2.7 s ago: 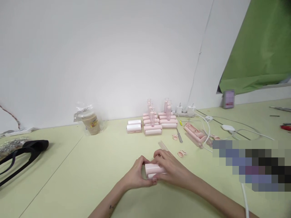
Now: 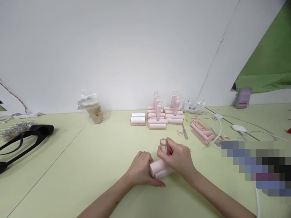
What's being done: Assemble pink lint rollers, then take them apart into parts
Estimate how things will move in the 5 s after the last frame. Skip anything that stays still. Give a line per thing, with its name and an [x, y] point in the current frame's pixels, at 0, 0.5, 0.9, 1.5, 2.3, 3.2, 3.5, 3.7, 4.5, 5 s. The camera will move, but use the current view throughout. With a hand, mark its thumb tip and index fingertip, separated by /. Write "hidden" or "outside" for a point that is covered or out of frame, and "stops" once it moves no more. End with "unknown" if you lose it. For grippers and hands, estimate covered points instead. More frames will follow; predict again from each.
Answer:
pink lint roller: [162, 168] [164, 166] [169, 171] [166, 171] [163, 169] [162, 170] [165, 148] [175, 125] [181, 124] [178, 125]
translucent pink handle tube: [164, 148] [164, 151] [164, 149] [164, 150] [167, 158] [164, 152] [171, 133] [180, 112] [187, 116] [181, 113]
pink heart-shaped cap: hidden hidden [190, 148] [170, 135] [169, 143] [166, 142] [179, 123] [182, 118] [191, 107] [184, 104]
left hand: [163, 187]/[151, 166] [156, 183]/[150, 160] [183, 157]/[169, 136] [183, 166]/[168, 153] [169, 144]/[168, 147] [156, 134]/[171, 157] [146, 138]/[155, 138] [136, 140]/[141, 139] [135, 124]/[130, 118] [135, 124]/[131, 119]
right hand: [163, 147]/[173, 153] [176, 144]/[183, 151] [183, 147]/[187, 149] [163, 141]/[164, 134] [165, 145]/[159, 146] [160, 155]/[163, 135] [171, 130]/[168, 128] [180, 109]/[180, 108] [184, 111]/[183, 111] [185, 119]/[189, 113]

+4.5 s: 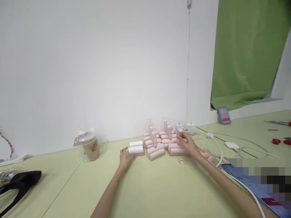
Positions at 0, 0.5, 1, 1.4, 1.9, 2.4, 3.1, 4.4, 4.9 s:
translucent pink handle tube: [181, 139] [174, 138] stops
pink heart-shaped cap: [181, 131] [174, 129] stops
white adhesive roll: [135, 150] [135, 151] [152, 180] [172, 185] [177, 179] [177, 179] [152, 185] [151, 202] [160, 196]
translucent roller cover: [136, 154] [136, 155] [150, 187] [170, 183] [155, 163] [152, 173] [155, 174] stops
round pink end cap: hidden hidden hidden hidden [173, 191] [172, 190] [184, 199] outside [169, 210]
round pink end cap: hidden hidden hidden hidden hidden [168, 180] [173, 189] hidden hidden
left hand: [134, 154]/[128, 148] [134, 155]/[129, 150] [141, 169]/[140, 168] [173, 164]/[163, 170] [148, 151]/[149, 158] [149, 178]/[141, 165] [146, 172]/[141, 165] [146, 173]/[150, 178] [149, 174]/[160, 179]
right hand: [176, 135]/[176, 135] [179, 144]/[182, 137] [169, 171]/[162, 172] [173, 169]/[159, 178] [173, 167]/[163, 173] [173, 167]/[163, 171] [169, 184]/[166, 181] outside/[179, 217] [172, 206]/[167, 209]

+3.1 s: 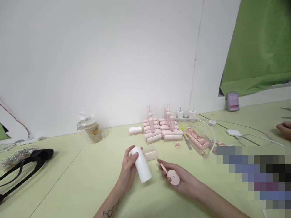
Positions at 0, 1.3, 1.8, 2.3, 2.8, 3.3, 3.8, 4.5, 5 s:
white adhesive roll: [141, 165] [141, 177] [150, 173] [147, 173] [145, 171] [148, 173] [143, 170] [155, 176] [151, 180]
round pink end cap: [173, 177] [172, 192] [155, 185] [153, 188] [148, 184] [150, 184] [151, 185] hidden hidden
pink roller frame: [197, 139] [197, 139] [197, 139] [197, 139] [197, 139] [191, 134] [176, 155] [167, 178] [160, 188]
left hand: [138, 153]/[135, 148] [140, 155]/[144, 159] [144, 155]/[153, 161] unknown
right hand: [161, 165]/[158, 162] [175, 206]/[166, 191] [159, 182]/[154, 184] [155, 185]/[148, 179] [172, 144]/[168, 142] [185, 131]/[187, 129] [171, 138]/[167, 145] [164, 157]/[159, 165] [161, 162]/[157, 157]

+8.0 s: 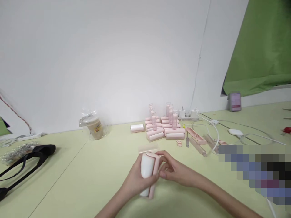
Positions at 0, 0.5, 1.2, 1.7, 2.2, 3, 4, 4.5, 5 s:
white adhesive roll: [146, 173] [154, 166] [163, 169] [164, 173] [164, 173] [165, 173] [165, 175] [167, 177] [166, 177]
translucent roller cover: [148, 149] [145, 153] [165, 176] [165, 177] [165, 177] [165, 177] [166, 179] [168, 183] [166, 181]
pink roller frame: [155, 175] [162, 165] [162, 161] [163, 165] [164, 166] [164, 166] [164, 167] [166, 170] [166, 171]
translucent pink handle tube: [197, 147] [197, 147] [197, 147] [198, 147] [199, 147] [164, 147] [163, 155] [165, 156] [164, 158]
pink heart-shaped cap: [179, 144] [179, 144] [179, 144] hidden hidden hidden [175, 157] [168, 133] [164, 143]
left hand: [158, 176]/[154, 157] [145, 154]/[143, 145] [158, 183]/[152, 163] [157, 181]/[153, 163] [157, 181]/[153, 163] [158, 181]/[153, 163] [157, 184]/[152, 162] [174, 156]/[171, 150] [172, 159]/[170, 156]
right hand: [160, 176]/[153, 160] [164, 157]/[155, 152] [165, 166]/[160, 159] [176, 138]/[176, 140] [194, 136]/[195, 137] [162, 152]/[161, 147] [169, 158]/[164, 149] [169, 133]/[166, 121] [161, 144]/[158, 145]

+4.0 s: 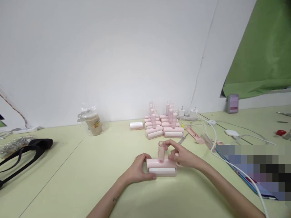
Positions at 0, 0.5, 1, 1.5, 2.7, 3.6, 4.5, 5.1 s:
white adhesive roll: [162, 171] [164, 173] [163, 173] [165, 173] [167, 173] [164, 179] [154, 138] [155, 138]
translucent roller cover: [163, 174] [166, 179] [164, 177] [165, 176] [168, 174] [167, 186] [155, 141] [156, 141]
pink roller frame: [161, 163] [164, 167] [164, 167] [165, 167] [169, 167] [166, 173] [154, 134] [155, 134]
translucent pink handle tube: [161, 152] [165, 153] [163, 154] [163, 155] hidden [166, 163] [154, 125] [154, 125]
pink heart-shaped cap: [173, 154] [170, 131] [165, 140] [162, 140] [164, 139] [166, 149] [155, 116] [155, 116]
left hand: [154, 179]/[150, 159] [172, 153]/[170, 147] [171, 156]/[169, 153] [161, 143]/[166, 152] [159, 143]/[166, 153] [162, 148]/[169, 163] [147, 139]/[144, 127] [134, 130]/[129, 123]
right hand: [167, 155]/[163, 147] [169, 130]/[166, 119] [161, 141]/[157, 142] [159, 142]/[152, 140] [155, 144]/[143, 148] [166, 170]/[158, 144] [159, 138]/[160, 130] [158, 163]/[152, 163]

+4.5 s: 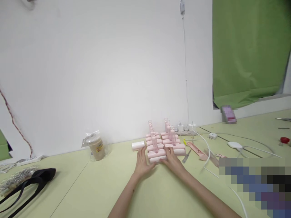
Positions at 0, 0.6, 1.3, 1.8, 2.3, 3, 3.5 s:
white adhesive roll: [138, 145] [138, 144] [154, 177] [176, 173] [178, 182] [155, 195] [162, 212]
translucent roller cover: [138, 149] [139, 148] [151, 178] [158, 164] [150, 177] [150, 173] [150, 173]
round pink end cap: hidden hidden hidden hidden [167, 184] [168, 176] [158, 183]
round pink end cap: hidden hidden [158, 192] [163, 192] [169, 191] [170, 181] hidden
left hand: [151, 160]/[146, 148] [138, 151]/[132, 144] [150, 157]/[151, 165] [156, 149]/[152, 153] [144, 178]/[139, 168] [151, 176]/[151, 170] [157, 182]/[163, 186]
right hand: [163, 158]/[162, 149] [165, 188]/[159, 189] [167, 165]/[156, 174] [173, 160]/[165, 164] [171, 163]/[166, 173] [165, 173]/[162, 167] [159, 182]/[152, 181]

